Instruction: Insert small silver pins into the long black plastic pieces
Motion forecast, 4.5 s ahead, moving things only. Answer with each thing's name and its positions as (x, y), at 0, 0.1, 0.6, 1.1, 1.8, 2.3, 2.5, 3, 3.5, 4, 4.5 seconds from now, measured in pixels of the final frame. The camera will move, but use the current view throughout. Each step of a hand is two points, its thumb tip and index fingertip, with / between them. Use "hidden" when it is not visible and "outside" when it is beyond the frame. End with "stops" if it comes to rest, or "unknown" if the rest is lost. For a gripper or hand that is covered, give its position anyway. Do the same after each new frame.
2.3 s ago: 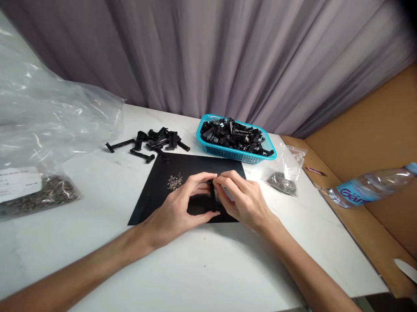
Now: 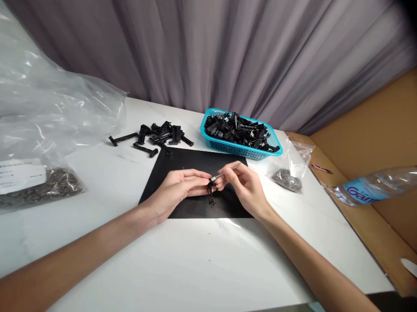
long black plastic piece: (210, 193) (210, 193) (210, 194) (210, 195) (210, 193) (209, 196) (208, 195) (211, 195) (213, 194) (212, 192) (210, 185)
thin metal tool with white tip: (220, 175) (219, 176) (219, 177) (219, 176) (219, 177) (219, 177) (219, 178) (226, 176) (233, 177) (233, 179) (228, 176)
left hand: (211, 178)/(213, 177) (211, 177)/(212, 177) (212, 180)/(212, 180) (213, 181)/(213, 178) (216, 190)/(216, 179) (215, 191)/(217, 180) (215, 190)/(216, 178) (218, 193)/(217, 176) (224, 198)/(214, 182) (217, 186)/(215, 188) (212, 179)/(210, 183)
right hand: (226, 169)/(221, 175) (225, 170)/(220, 176) (223, 172)/(218, 177) (225, 171)/(219, 177) (226, 172)/(220, 177) (226, 172)/(220, 178) (226, 172)/(221, 177) (232, 169)/(226, 175) (235, 174)/(236, 182) (234, 174)/(233, 183) (225, 174)/(221, 179)

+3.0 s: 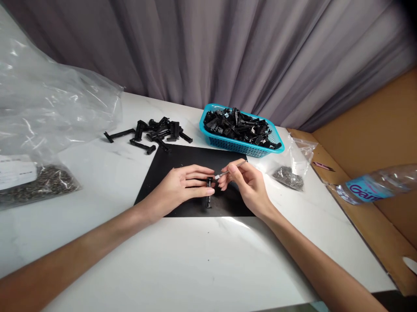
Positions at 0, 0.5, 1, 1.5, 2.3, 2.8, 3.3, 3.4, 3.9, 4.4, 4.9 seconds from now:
long black plastic piece: (209, 193) (212, 193) (210, 190) (208, 183) (213, 187) (215, 188) (215, 189) (215, 190) (214, 189) (215, 189) (216, 192)
thin metal tool with white tip: (225, 173) (233, 175) (233, 177) (228, 174) (242, 186) (236, 191) (228, 194) (228, 195) (230, 199) (235, 189) (239, 180)
left hand: (217, 191)/(216, 174) (223, 196)/(213, 180) (215, 184)/(213, 187) (211, 176)/(209, 181) (223, 208)/(217, 167) (222, 208)/(220, 170) (224, 211)/(220, 171) (223, 211)/(220, 171) (221, 211)/(220, 172) (223, 213)/(217, 173) (222, 217)/(217, 174)
right hand: (232, 167)/(225, 173) (234, 171)/(235, 180) (233, 172)/(232, 181) (224, 172)/(220, 177) (224, 176)/(219, 175) (224, 176)/(219, 176) (223, 179)/(218, 180) (224, 179)/(217, 181) (224, 185)/(211, 181) (226, 180)/(217, 179) (226, 171)/(222, 173)

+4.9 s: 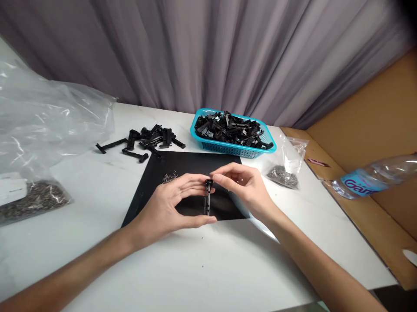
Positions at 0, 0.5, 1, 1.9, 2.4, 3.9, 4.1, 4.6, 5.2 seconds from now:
long black plastic piece: (208, 198) (203, 195) (202, 195) (203, 196) (203, 197) (238, 124) hidden hidden hidden
long black plastic piece: (154, 151) (154, 151) (154, 151) (154, 151) (154, 151) (154, 151) (154, 151) (158, 152) (165, 153)
thin metal tool with white tip: (231, 184) (235, 175) (218, 179) (217, 180) (216, 181) hidden hidden (196, 192) hidden
left hand: (213, 223)/(209, 180) (211, 213)/(205, 184) (211, 214)/(204, 186) (212, 214)/(205, 185) (213, 216)/(207, 184) (147, 153)/(152, 151) (141, 159)/(152, 151) (150, 157)/(155, 159) (172, 155)/(171, 149)
right hand: (215, 176)/(213, 178) (238, 156)/(225, 178) (214, 176)/(214, 181) (209, 180)/(206, 189) (208, 182)/(206, 189) (235, 120)/(232, 114) (198, 166)/(191, 159) (192, 187)/(186, 189) (194, 195)/(188, 190)

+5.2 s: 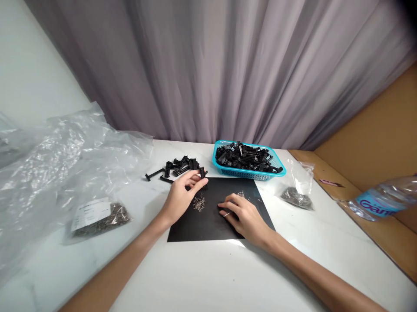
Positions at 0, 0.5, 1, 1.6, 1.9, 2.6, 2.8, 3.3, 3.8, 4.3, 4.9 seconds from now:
long black plastic piece: (197, 176) (213, 195) (221, 198) (225, 202) (224, 200) (223, 202) (224, 204) (226, 207) (228, 211) (225, 204) (224, 204)
thin metal tool with white tip: hidden hidden hidden (245, 200) (244, 202) (238, 213) (239, 213) (240, 215) (240, 218) (241, 215) (242, 211)
left hand: (208, 179)/(205, 174) (223, 189)/(218, 191) (221, 188)/(225, 193) (234, 214)/(230, 194) (233, 216)/(230, 186) (225, 212)/(229, 187) (228, 215)/(231, 189) (229, 219)/(234, 193) (228, 221)/(234, 195) (232, 219)/(231, 191) (231, 216)/(230, 191)
right hand: (224, 211)/(217, 207) (233, 203)/(231, 203) (234, 202)/(231, 199) (236, 204)/(232, 200) (235, 204)/(233, 205) (233, 215)/(229, 215) (235, 215)/(231, 218) (237, 221)/(235, 223) (235, 224)/(236, 224) (246, 199)/(245, 209) (247, 206)/(242, 211)

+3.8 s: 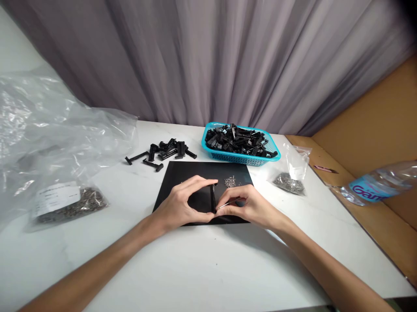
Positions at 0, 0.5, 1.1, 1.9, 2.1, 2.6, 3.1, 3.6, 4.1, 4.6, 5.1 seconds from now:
long black plastic piece: (213, 198) (211, 192) (210, 191) (201, 177) (200, 175) (205, 182) (212, 192) (214, 195) (217, 197) stops
thin metal tool with white tip: (222, 206) (223, 203) (224, 199) (252, 169) (253, 172) (254, 178) hidden hidden hidden hidden hidden
left hand: (212, 209)/(218, 182) (215, 207)/(215, 178) (214, 204)/(214, 178) (210, 190)/(204, 167) (209, 186)/(201, 166) (212, 193)/(207, 170) (217, 207)/(214, 179) (219, 210)/(218, 182) (219, 211)/(220, 182) stops
right hand: (216, 213)/(218, 213) (229, 186)/(229, 197) (229, 194)/(225, 199) (256, 163)/(247, 175) (246, 179)/(237, 178) (244, 178)/(242, 181) (248, 174)/(248, 178) (224, 192)/(222, 190) (227, 185)/(225, 183) (228, 186)/(223, 188) (224, 187)/(223, 189)

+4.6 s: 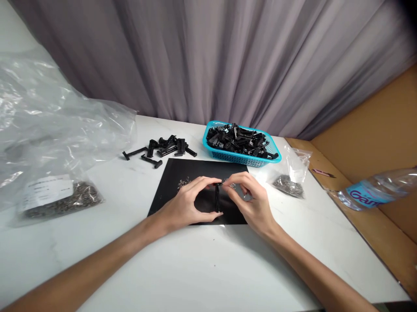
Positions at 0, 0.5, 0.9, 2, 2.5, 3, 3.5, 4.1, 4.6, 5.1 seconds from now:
thin metal tool with white tip: hidden hidden (237, 201) (232, 207) (233, 208) (231, 210) (240, 204) hidden hidden (244, 185)
right hand: (229, 186)/(224, 188) (225, 186)/(223, 188) (227, 189)/(222, 189) (227, 190)/(221, 191) (226, 189)/(224, 191) (225, 189)/(223, 189) (226, 190)/(220, 188) (225, 183)/(224, 186) (222, 190)/(226, 193) (249, 169)/(234, 182)

